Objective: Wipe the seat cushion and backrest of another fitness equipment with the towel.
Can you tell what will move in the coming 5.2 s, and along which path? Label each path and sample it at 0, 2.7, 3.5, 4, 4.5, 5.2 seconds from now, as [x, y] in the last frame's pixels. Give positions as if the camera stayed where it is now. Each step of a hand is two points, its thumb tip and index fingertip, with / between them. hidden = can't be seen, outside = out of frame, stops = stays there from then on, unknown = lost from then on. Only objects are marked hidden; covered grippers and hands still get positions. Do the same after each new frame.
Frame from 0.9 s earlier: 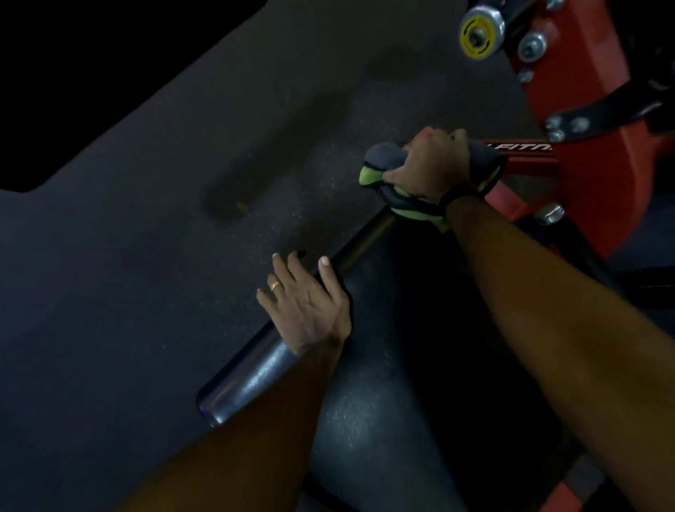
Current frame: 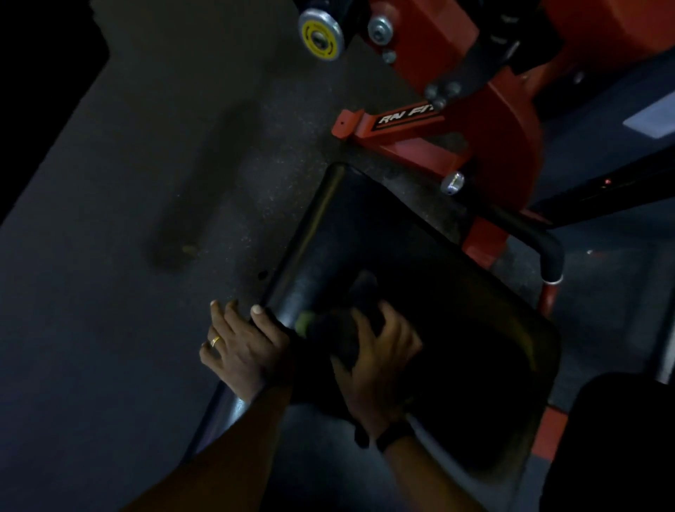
grey and lime-green towel: [353, 338] [476, 381] [408, 338] [504, 363] [491, 472] [496, 369]
left hand: [255, 309]/[236, 305] [288, 314]/[285, 283] [393, 247]/[401, 215] [396, 251]/[402, 219] [433, 252]/[429, 217] [433, 251]/[439, 220]
right hand: [328, 346]/[350, 309] [457, 366]/[483, 367] [381, 325]/[424, 309] [487, 337]/[511, 345] [484, 439]/[496, 469] [479, 361]/[509, 357]

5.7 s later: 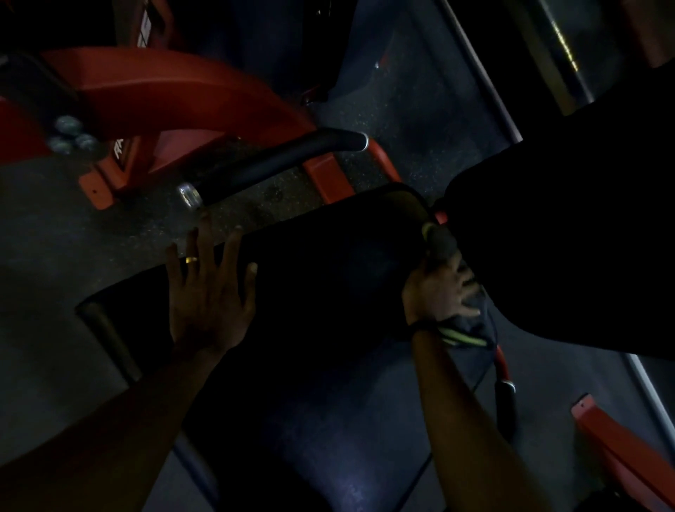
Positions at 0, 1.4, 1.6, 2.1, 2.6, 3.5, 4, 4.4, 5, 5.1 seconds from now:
grey and lime-green towel: [454, 290] [266, 234] [200, 260] [131, 299] [218, 425] hidden hidden hidden hidden hidden
left hand: [249, 262]/[228, 228] [171, 264]/[139, 228] [17, 308]/outside outside [54, 468]/[55, 434] unknown
right hand: [428, 266]/[452, 257] [236, 243]/[234, 223] [146, 279]/[155, 243] [74, 357]/[73, 333] [191, 509]/[151, 476] unknown

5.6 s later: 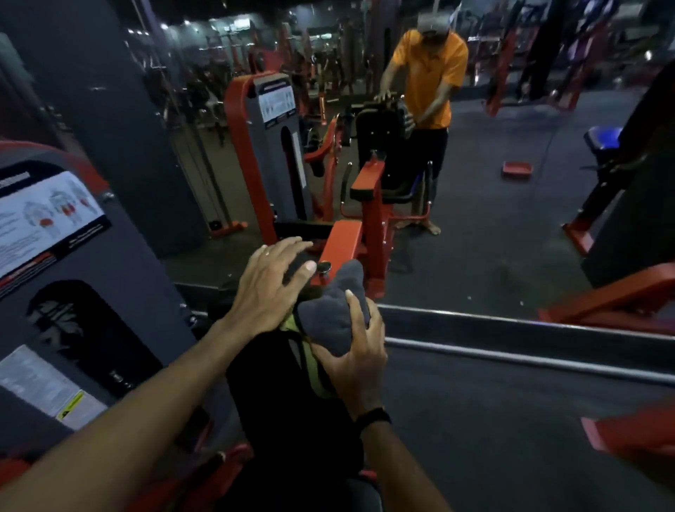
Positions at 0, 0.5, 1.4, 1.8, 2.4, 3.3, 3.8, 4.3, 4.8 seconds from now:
grey and lime-green towel: [333, 325] [348, 385] [363, 442] [361, 441] [360, 441] [338, 332] [260, 301] [242, 308] [229, 309]
left hand: [312, 262]/[311, 242] [368, 302]/[358, 272] [357, 295]/[345, 297] unknown
right hand: [310, 336]/[349, 291] [332, 395]/[370, 358] [347, 457]/[373, 417] unknown

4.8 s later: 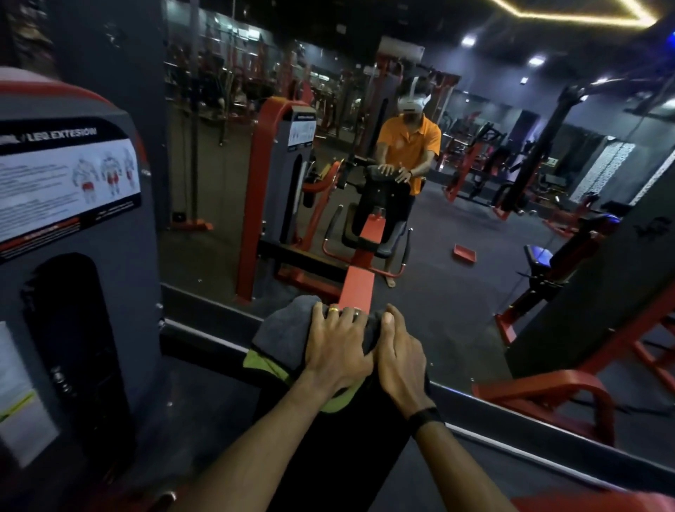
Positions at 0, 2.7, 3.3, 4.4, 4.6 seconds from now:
grey and lime-green towel: [306, 346] [250, 465] [267, 398] [350, 408] [353, 406]
left hand: [379, 336]/[359, 325] [237, 438]/[243, 446] [266, 356]/[260, 342] [359, 365]/[313, 353] [364, 369]/[311, 371]
right hand: [389, 315]/[386, 301] [268, 325]/[299, 324] [289, 301]/[293, 297] [372, 340]/[363, 339] [373, 341]/[364, 340]

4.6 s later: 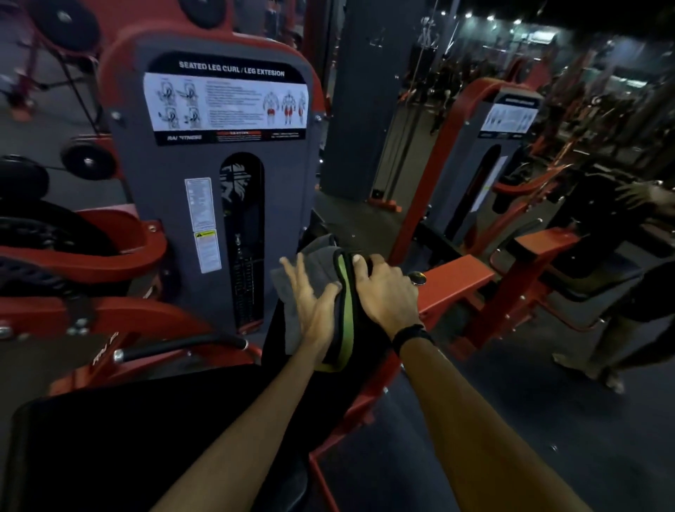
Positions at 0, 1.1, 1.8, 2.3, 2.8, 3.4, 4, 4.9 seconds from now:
grey and lime-green towel: [316, 302] [341, 277] [345, 287] [316, 253] [336, 296] [306, 246] [324, 318] [302, 263]
left hand: [340, 276]/[299, 253] [357, 248]/[319, 255] [356, 268]/[319, 276] [317, 219]/[284, 235] [345, 268]/[318, 280] [305, 213]/[283, 226] [333, 302]/[317, 299] [306, 237]/[288, 255]
right hand: [358, 255]/[367, 265] [402, 246]/[377, 261] [385, 225]/[358, 248] [365, 226]/[364, 246] [376, 231]/[372, 251] [367, 237]/[367, 253] [365, 235]/[365, 254] [362, 223]/[369, 247]

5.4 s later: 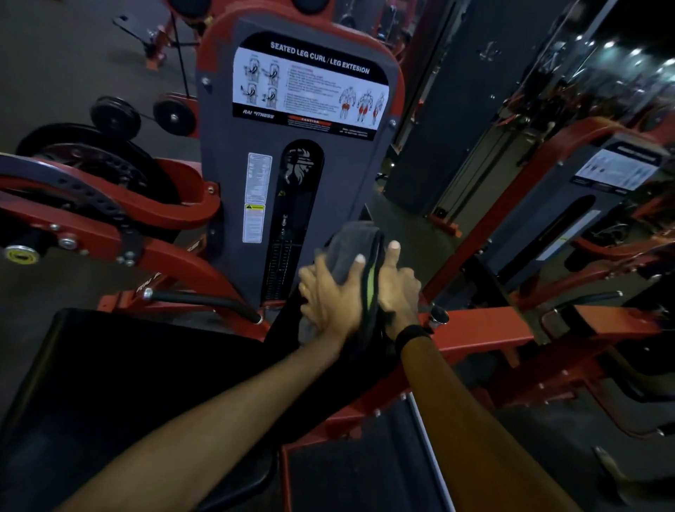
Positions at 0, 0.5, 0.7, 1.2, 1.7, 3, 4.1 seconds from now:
grey and lime-green towel: [346, 283] [322, 255] [310, 274] [328, 346] [339, 275] [314, 304] [309, 306]
left hand: [356, 254]/[325, 249] [323, 224]/[313, 237] [313, 249]/[303, 260] [351, 330]/[323, 308] [353, 240]/[328, 223] [323, 271]/[314, 260] [313, 271]/[307, 264]
right hand: [398, 241]/[393, 271] [380, 243]/[388, 269] [381, 241]/[388, 269] [383, 236]/[385, 269] [382, 249]/[384, 269] [341, 243]/[360, 276] [346, 245]/[368, 227]

